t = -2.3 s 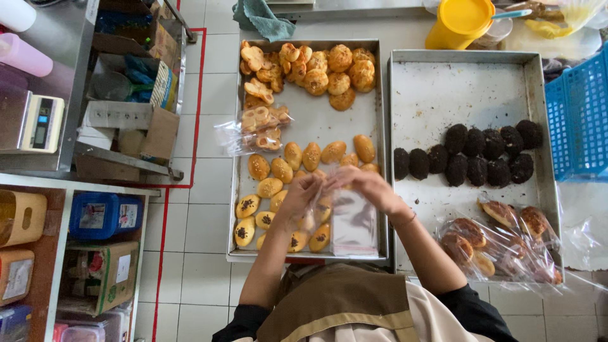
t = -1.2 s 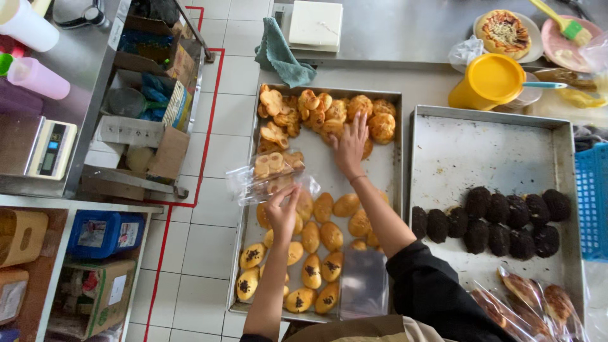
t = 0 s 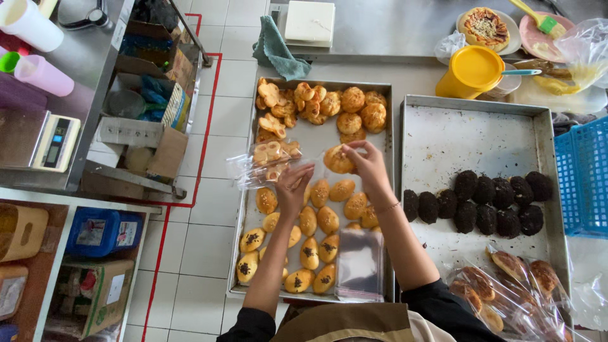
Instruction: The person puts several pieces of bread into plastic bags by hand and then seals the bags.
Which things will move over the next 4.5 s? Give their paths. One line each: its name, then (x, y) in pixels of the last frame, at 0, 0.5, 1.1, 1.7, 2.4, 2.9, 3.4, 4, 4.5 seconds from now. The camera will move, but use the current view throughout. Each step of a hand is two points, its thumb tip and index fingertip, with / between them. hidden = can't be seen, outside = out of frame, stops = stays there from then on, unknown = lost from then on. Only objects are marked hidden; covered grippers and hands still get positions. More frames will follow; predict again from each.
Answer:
round golden bun: (339, 159) (331, 173) (322, 171) (322, 171) (373, 173) (371, 162) stops
clear plastic bag: (312, 182) (320, 183) (322, 180) (324, 179) (382, 168) stops
clear plastic bag: hidden hidden hidden hidden (361, 256) (363, 242) (340, 204) (334, 210) (348, 199)
left hand: (311, 172)/(312, 168) (316, 175)/(316, 165) (310, 174)/(312, 157) (312, 166)/(312, 161) (365, 246)/(358, 227) (359, 228)/(362, 224) (335, 190)/(335, 186) (322, 197)/(315, 198) (342, 192)/(343, 186)
right hand: (344, 148)/(345, 146) (333, 160)/(337, 155) (316, 171)/(329, 162) (325, 168)/(326, 158) (412, 151)/(403, 154) (404, 161)/(410, 149) (355, 183)/(353, 183) (381, 177)/(379, 179) (369, 175)/(364, 167)

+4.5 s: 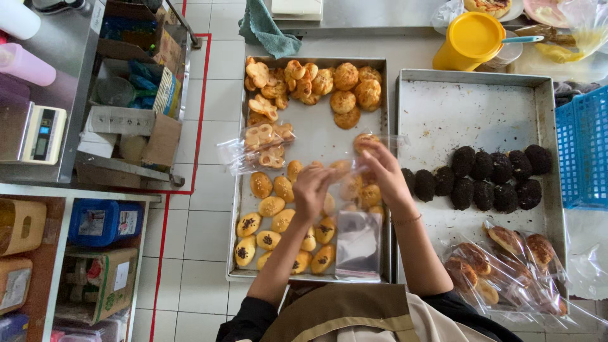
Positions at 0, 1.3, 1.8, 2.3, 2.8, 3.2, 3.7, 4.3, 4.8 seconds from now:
flower-shaped bread: (295, 72) (295, 72) (295, 72) (270, 78) (309, 154) (316, 169) (306, 170) (290, 143) (285, 148)
clear plastic bag: (342, 182) (323, 198) (278, 158) (267, 153) (291, 166) (312, 178) (308, 181) (280, 145) (272, 148)
left hand: (336, 176)/(337, 170) (327, 173)/(339, 179) (280, 162)/(278, 159) (261, 156)/(260, 151) (287, 156)/(287, 153) (325, 184)/(311, 156) (287, 164)/(302, 151) (265, 152)/(266, 141) (336, 194)/(327, 188)
right hand: (363, 157)/(358, 149) (329, 188)/(331, 190) (301, 112)/(302, 104) (284, 87)/(285, 69) (326, 153)/(320, 134) (323, 154)/(323, 146) (321, 154)/(320, 152) (332, 143)/(334, 128) (351, 148)/(352, 140)

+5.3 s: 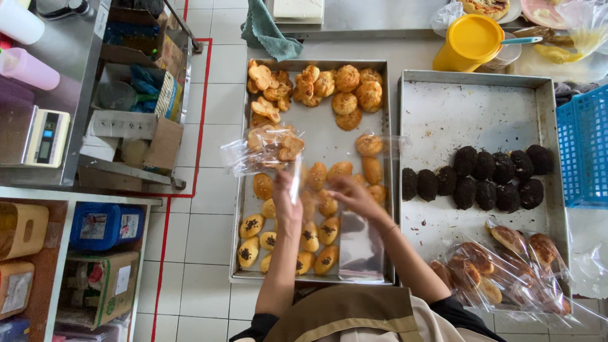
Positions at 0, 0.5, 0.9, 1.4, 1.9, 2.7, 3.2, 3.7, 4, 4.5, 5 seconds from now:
flower-shaped bread: (307, 82) (307, 82) (307, 82) (307, 82) (307, 82) (305, 90) (289, 110) (310, 172) (314, 173) (297, 173) (311, 173)
clear plastic bag: (302, 185) (272, 196) (293, 200) (312, 196) (319, 197) (279, 170) (268, 168) (294, 178) (308, 182) (304, 182) (313, 179)
left hand: (294, 175)/(291, 176) (249, 189)/(246, 183) (266, 201)/(254, 171) (318, 179)/(319, 178) (322, 181)/(325, 178) (274, 171)/(274, 168) (262, 166)/(262, 160) (286, 169)/(287, 161) (316, 189)/(306, 167) (289, 176)/(296, 160) (291, 174)/(300, 153)
right hand: (331, 194)/(328, 183) (291, 190)/(272, 194) (324, 179)/(323, 173) (320, 182)/(321, 172) (321, 183)/(329, 177) (305, 111)/(306, 112) (308, 103)/(309, 101) (326, 159)/(328, 152) (326, 151)/(328, 148) (316, 159)/(315, 148) (327, 153)/(322, 152)

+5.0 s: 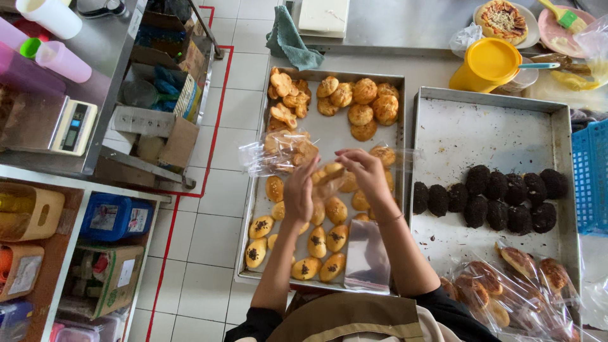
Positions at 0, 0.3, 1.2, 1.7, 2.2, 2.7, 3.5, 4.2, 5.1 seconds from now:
flower-shaped bread: (327, 176) (337, 173) (312, 157) stops
clear plastic bag: (328, 181) (336, 175) (298, 155) stops
clear plastic bag: hidden hidden (366, 254) (372, 243) (369, 237) (356, 208) (336, 204) (328, 195) (324, 201)
left hand: (307, 176)/(316, 156) (323, 173)/(333, 157) (321, 196)/(313, 185) (362, 227)/(364, 223) (355, 218)/(355, 217) (355, 217)/(333, 198) (335, 202)/(333, 203) (324, 193)/(320, 196) (314, 190)/(319, 205)
right hand: (342, 157)/(338, 157) (346, 155)/(345, 154) (359, 226)/(359, 220) (370, 237)/(365, 216) (373, 236)/(372, 203) (362, 191)/(359, 203) (343, 206)/(335, 181) (352, 175)/(350, 173) (343, 197)/(329, 187)

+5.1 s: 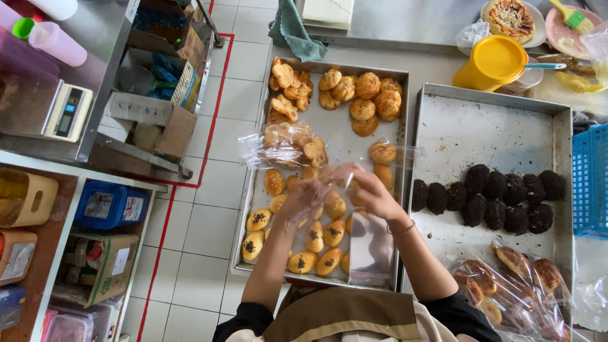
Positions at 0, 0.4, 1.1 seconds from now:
clear plastic bag: (325, 195) (324, 208) (316, 188)
left hand: (316, 184)/(319, 199) (331, 197)/(336, 208) (302, 178)/(306, 176)
right hand: (344, 191)/(331, 181) (332, 210)/(331, 203) (316, 198)/(311, 190)

